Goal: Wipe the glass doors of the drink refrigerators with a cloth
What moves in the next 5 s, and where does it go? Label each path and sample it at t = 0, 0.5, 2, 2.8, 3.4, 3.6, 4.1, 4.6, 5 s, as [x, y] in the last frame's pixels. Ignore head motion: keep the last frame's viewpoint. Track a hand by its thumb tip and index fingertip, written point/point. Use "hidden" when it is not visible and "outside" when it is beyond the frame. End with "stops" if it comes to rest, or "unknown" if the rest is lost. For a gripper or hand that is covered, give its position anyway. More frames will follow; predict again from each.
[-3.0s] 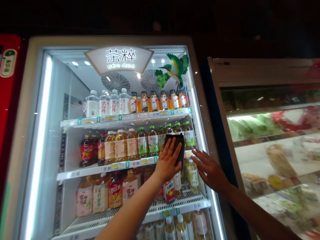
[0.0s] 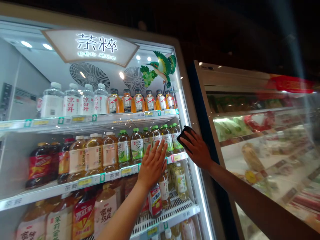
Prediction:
dark cleaning cloth: [186, 137] [184, 134] [159, 138] [129, 155] [117, 161] [112, 138] [96, 141] [79, 146] [49, 166]
left hand: [167, 160]/[168, 144] [166, 160]/[167, 144] [105, 176]/[102, 156] [87, 186]/[86, 164] [55, 194]/[50, 171] [42, 199]/[36, 176] [3, 214]/outside [7, 225]/outside [5, 231]/outside
right hand: [184, 144]/[179, 134] [182, 143]/[176, 134] [156, 149]/[150, 139] [132, 170]/[117, 163] [119, 176]/[100, 169] [109, 155]/[98, 141] [96, 158]/[84, 144] [79, 162]/[65, 148] [56, 179]/[24, 176]

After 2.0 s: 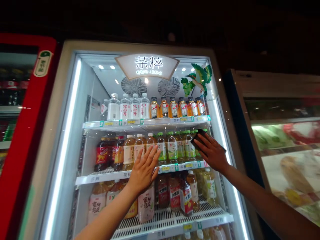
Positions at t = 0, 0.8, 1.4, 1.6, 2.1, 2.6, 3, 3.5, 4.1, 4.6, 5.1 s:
dark cleaning cloth: [200, 139] [175, 152] [167, 155] [163, 136] [153, 138] [142, 140] [125, 153] [117, 148] [108, 136] [87, 138] [77, 143]
left hand: [159, 166]/[161, 150] [147, 171]/[148, 155] [129, 173]/[129, 156] [122, 175]/[122, 158] [103, 180]/[103, 163] [102, 189]/[99, 168] [101, 192]/[98, 169] [102, 194]/[99, 170] [61, 203]/[56, 180] [45, 204]/[42, 181] [42, 206]/[38, 182]
right hand: [197, 150]/[192, 140] [178, 164]/[167, 157] [168, 167]/[156, 160] [160, 150]/[154, 138] [151, 151]/[145, 139] [141, 153]/[133, 141] [128, 163]/[113, 158] [121, 158]/[107, 152] [108, 152]/[96, 141] [89, 155]/[77, 144] [74, 161]/[68, 147]

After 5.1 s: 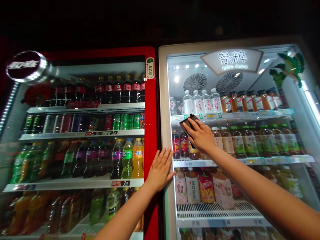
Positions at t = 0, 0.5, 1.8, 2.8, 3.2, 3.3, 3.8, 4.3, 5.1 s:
dark cleaning cloth: [190, 124] [179, 128] [168, 141] [185, 133] [200, 133] [202, 127] [216, 121] [238, 115] [253, 120]
left hand: [174, 170]/[174, 151] [169, 170]/[167, 151] [161, 159]/[156, 143] [175, 154]/[173, 139] [184, 155]/[184, 140] [187, 154]/[188, 139] [204, 152]/[204, 137] [223, 154]/[221, 137] [248, 156]/[247, 138]
right hand: [189, 139]/[183, 127] [181, 143]/[173, 134] [171, 149]/[160, 144] [188, 145]/[180, 135] [202, 144]/[196, 131] [204, 139]/[198, 127] [218, 134]/[212, 122] [239, 127]/[233, 116] [258, 132]/[249, 120]

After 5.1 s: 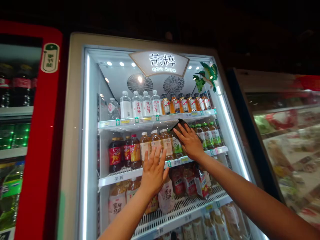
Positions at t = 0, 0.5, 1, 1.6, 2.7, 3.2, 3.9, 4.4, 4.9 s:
dark cleaning cloth: [179, 128] [195, 126] [209, 119] [218, 120] [238, 126] [236, 122] [227, 104] [225, 103] [217, 105]
left hand: [170, 167]/[167, 149] [190, 168]/[188, 151] [191, 163]/[189, 146] [191, 166]/[190, 148] [215, 154]/[214, 138] [216, 157]/[214, 139] [216, 155]/[216, 138] [215, 155]/[214, 139] [213, 157]/[213, 140]
right hand: [183, 139]/[176, 128] [199, 137]/[191, 126] [209, 129]/[207, 116] [214, 128]/[216, 115] [236, 132]/[235, 121] [233, 128]/[232, 117] [224, 112]/[223, 103] [221, 110]/[220, 101] [215, 113]/[213, 105]

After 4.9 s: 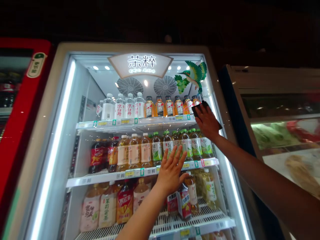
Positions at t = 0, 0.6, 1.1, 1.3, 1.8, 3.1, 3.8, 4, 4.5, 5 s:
dark cleaning cloth: [200, 110] [185, 124] [179, 129] [192, 125] [173, 125] [128, 128] [141, 120] [124, 121] [109, 130] [101, 136]
left hand: [187, 173]/[187, 153] [185, 175]/[186, 154] [162, 170]/[165, 151] [152, 169]/[154, 149] [137, 172]/[140, 152] [118, 184]/[118, 154] [119, 185]/[118, 155] [117, 186]/[117, 155] [97, 188]/[92, 158] [88, 194]/[83, 162]
right hand: [197, 120]/[195, 110] [188, 133]/[181, 124] [181, 139]/[174, 131] [191, 132]/[185, 125] [172, 134]/[166, 126] [131, 139]/[124, 129] [140, 131]/[133, 120] [125, 134]/[120, 123] [115, 141]/[104, 132] [106, 147]/[94, 138]

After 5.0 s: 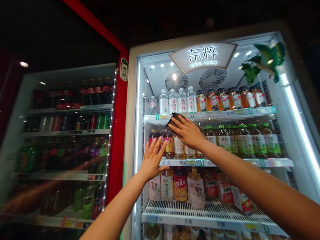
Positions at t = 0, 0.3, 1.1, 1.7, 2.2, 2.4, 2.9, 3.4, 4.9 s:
dark cleaning cloth: [174, 122] [181, 111] [170, 113] [197, 121] [214, 122] [209, 116] [238, 111] [263, 111] [319, 133]
left hand: [169, 167]/[166, 142] [164, 168]/[162, 143] [162, 168]/[160, 146] [169, 163]/[166, 142] [186, 157]/[181, 138] [196, 154]/[192, 135] [216, 156]/[215, 135] [239, 157]/[240, 137] [297, 162]/[302, 141]
right hand: [179, 132]/[170, 124] [180, 123]/[174, 113] [170, 124]/[164, 115] [193, 132]/[188, 120] [208, 132]/[205, 119] [212, 127]/[206, 116] [238, 123]/[232, 110] [259, 124]/[255, 110] [317, 145]/[316, 127]

